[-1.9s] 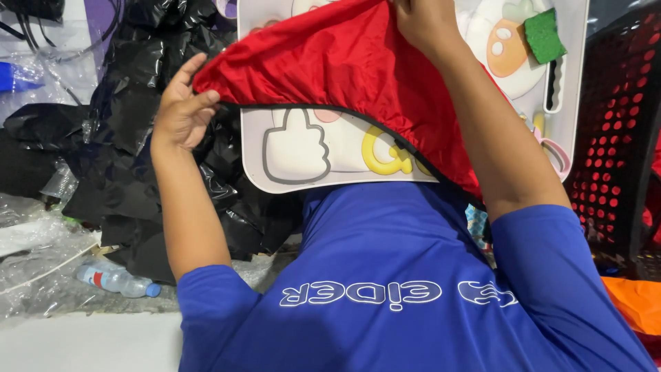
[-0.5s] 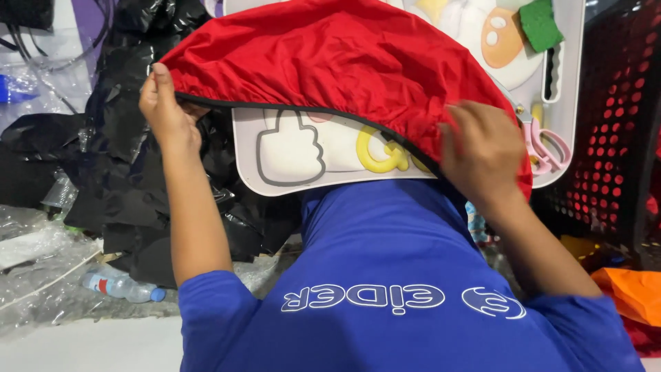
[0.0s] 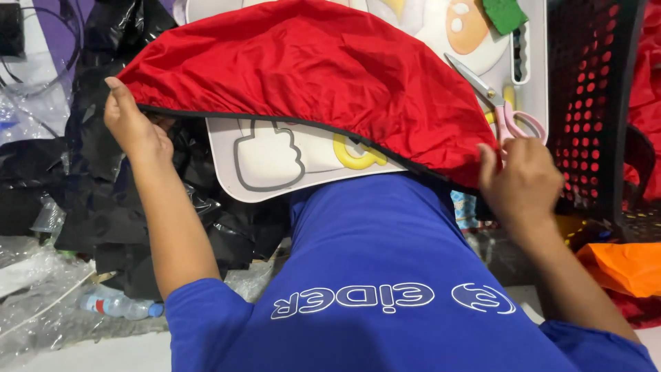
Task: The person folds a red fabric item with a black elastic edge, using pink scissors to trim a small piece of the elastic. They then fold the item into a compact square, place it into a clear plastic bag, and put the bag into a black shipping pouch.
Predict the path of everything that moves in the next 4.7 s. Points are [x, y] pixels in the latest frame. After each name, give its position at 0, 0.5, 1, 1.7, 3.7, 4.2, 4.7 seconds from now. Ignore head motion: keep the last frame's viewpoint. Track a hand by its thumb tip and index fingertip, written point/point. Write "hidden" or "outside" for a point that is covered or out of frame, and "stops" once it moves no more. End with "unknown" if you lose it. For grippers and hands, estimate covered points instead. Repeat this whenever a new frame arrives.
red fabric cover with black elastic edge: [320, 72] [325, 73] [332, 77] [341, 65] [422, 60] [409, 69] [331, 83]
left hand: [105, 81]/[135, 78] [111, 89]/[140, 83] [109, 90]/[139, 80] [153, 109]/[141, 83] [433, 120]/[451, 86] [244, 137]/[238, 128] [247, 138]/[243, 132]
right hand: [488, 144]/[506, 148] [484, 174]/[508, 199] [532, 158]/[527, 139] [609, 113]/[596, 80] outside [617, 96]/[607, 88] [247, 194]/[236, 175]

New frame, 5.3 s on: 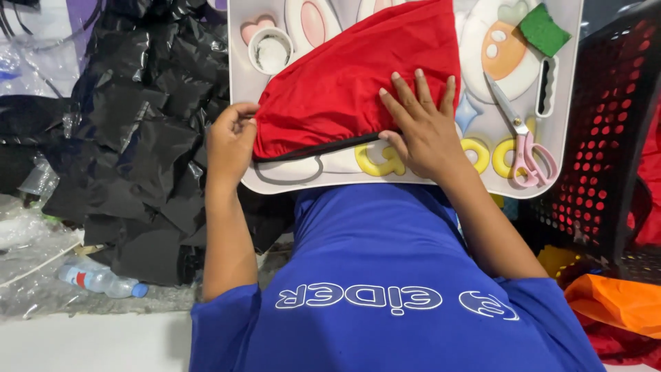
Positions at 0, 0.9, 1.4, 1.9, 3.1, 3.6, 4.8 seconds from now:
red fabric cover with black elastic edge: [362, 83] [347, 109] [362, 100] [369, 86] [362, 80] [353, 83] [366, 69]
left hand: [252, 126]/[259, 110] [421, 64]/[443, 38] [412, 35]/[426, 4] unknown
right hand: [383, 130]/[387, 88] [371, 116]/[379, 74] [381, 122]/[394, 75] [407, 89]/[418, 43] [358, 38]/outside [356, 102]/[351, 59] [370, 146]/[372, 118]

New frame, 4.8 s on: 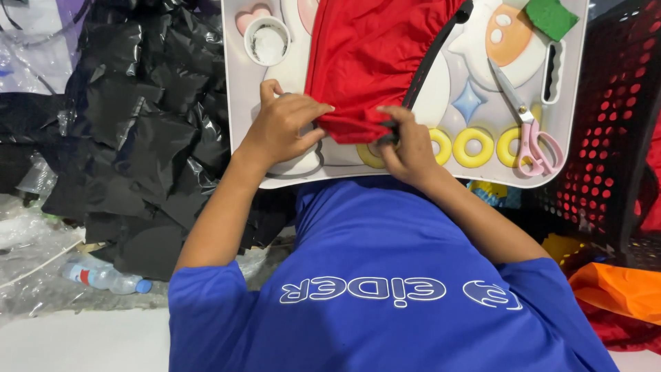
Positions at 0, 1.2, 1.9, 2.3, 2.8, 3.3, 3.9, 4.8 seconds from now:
red fabric cover with black elastic edge: [372, 57] [363, 48] [361, 43] [360, 43] [354, 54] [352, 74] [343, 81] [377, 65]
left hand: [330, 130]/[331, 106] [332, 69]/[330, 61] [309, 84]/[323, 69] [309, 86]/[320, 75] [314, 126]/[315, 82] [304, 122]/[308, 108] [305, 75]/[301, 60] [358, 129]/[380, 102]
right hand: [376, 137]/[379, 108] [361, 137]/[368, 85] [378, 143]/[386, 79] [379, 102]/[380, 78] [378, 115]/[384, 91] [373, 140]/[390, 99] [392, 98]/[406, 76] [413, 98]/[418, 102]

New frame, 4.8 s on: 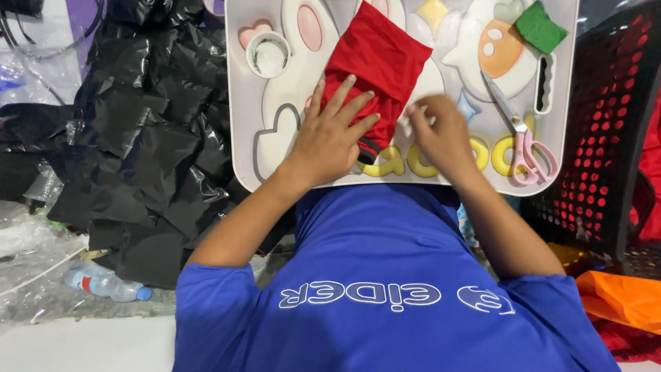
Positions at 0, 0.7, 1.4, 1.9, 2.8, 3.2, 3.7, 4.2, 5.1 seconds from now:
red fabric cover with black elastic edge: [374, 77] [382, 92] [378, 100] [391, 109] [387, 113] [380, 107] [379, 90] [389, 90] [392, 93]
left hand: [356, 139]/[378, 113] [365, 170]/[382, 137] [368, 170]/[381, 153] [365, 176]/[388, 153] [357, 180]/[384, 149] [365, 175]/[385, 141] [381, 167]/[387, 125] [386, 176]/[391, 128] [359, 146]/[373, 117]
right hand: [410, 109]/[414, 112] [411, 35]/[411, 30] [418, 101]/[430, 66] [416, 57]/[425, 46] [425, 93]/[441, 50] [410, 110]/[419, 64] [411, 43]/[420, 20] [392, 22]/[406, 8] [388, 159]/[388, 124]

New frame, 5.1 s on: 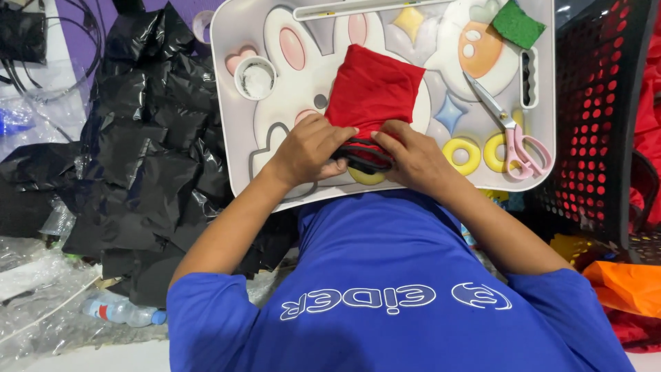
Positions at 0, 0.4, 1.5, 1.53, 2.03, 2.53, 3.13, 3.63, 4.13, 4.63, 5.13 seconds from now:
red fabric cover with black elastic edge: [374, 103] [376, 97] [370, 94] [373, 97] [378, 101] [380, 97] [370, 96] [382, 77] [390, 62] [390, 59] [388, 65]
left hand: [347, 156]/[357, 128] [349, 132]/[347, 103] [345, 87]/[349, 57] [357, 95]/[368, 65] [390, 137]/[383, 64] [379, 139]/[376, 63] [372, 137]/[369, 60] [392, 107]/[392, 48] [381, 84]/[397, 37] [380, 80]/[394, 46] [379, 85]/[391, 51]
right hand: [379, 166]/[373, 133] [401, 125]/[404, 101] [392, 109]/[381, 78] [390, 109]/[380, 79] [391, 101]/[399, 53] [397, 111]/[404, 58] [380, 125]/[377, 72] [399, 82]/[393, 43] outside outside outside

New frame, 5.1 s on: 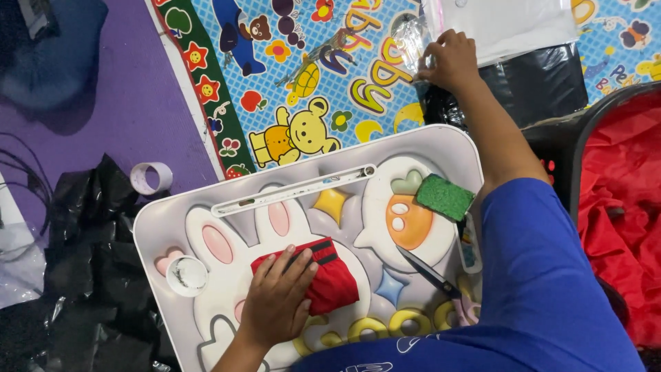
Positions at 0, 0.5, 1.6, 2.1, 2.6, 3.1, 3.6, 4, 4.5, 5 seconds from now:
red fabric cover with black elastic edge: [315, 276] [316, 274] [316, 279] [318, 291] [320, 317] [310, 331] [302, 351] [326, 317] [385, 312] [393, 309]
clear plastic bag: [501, 26] [501, 26] [501, 26] [479, 52] [289, 252] [289, 338] [265, 345] [230, 323] [249, 334] [247, 314]
left hand: [310, 298]/[316, 263] [313, 297]/[316, 262] [315, 298]/[307, 289] [301, 311]/[313, 296] [313, 329]/[318, 320] [343, 367]/[308, 316] [286, 339]/[296, 330] [265, 330]/[268, 316] [282, 338]/[311, 313] [279, 329]/[276, 326]
right hand: [423, 72]/[430, 53] [448, 42]/[452, 37] [508, 26]/[502, 20] [529, 16]/outside [357, 232]/[344, 237] [321, 320]/[318, 318] [324, 339]/[303, 320] [340, 317]/[316, 278] [395, 319]/[408, 308] [401, 329]/[408, 302]

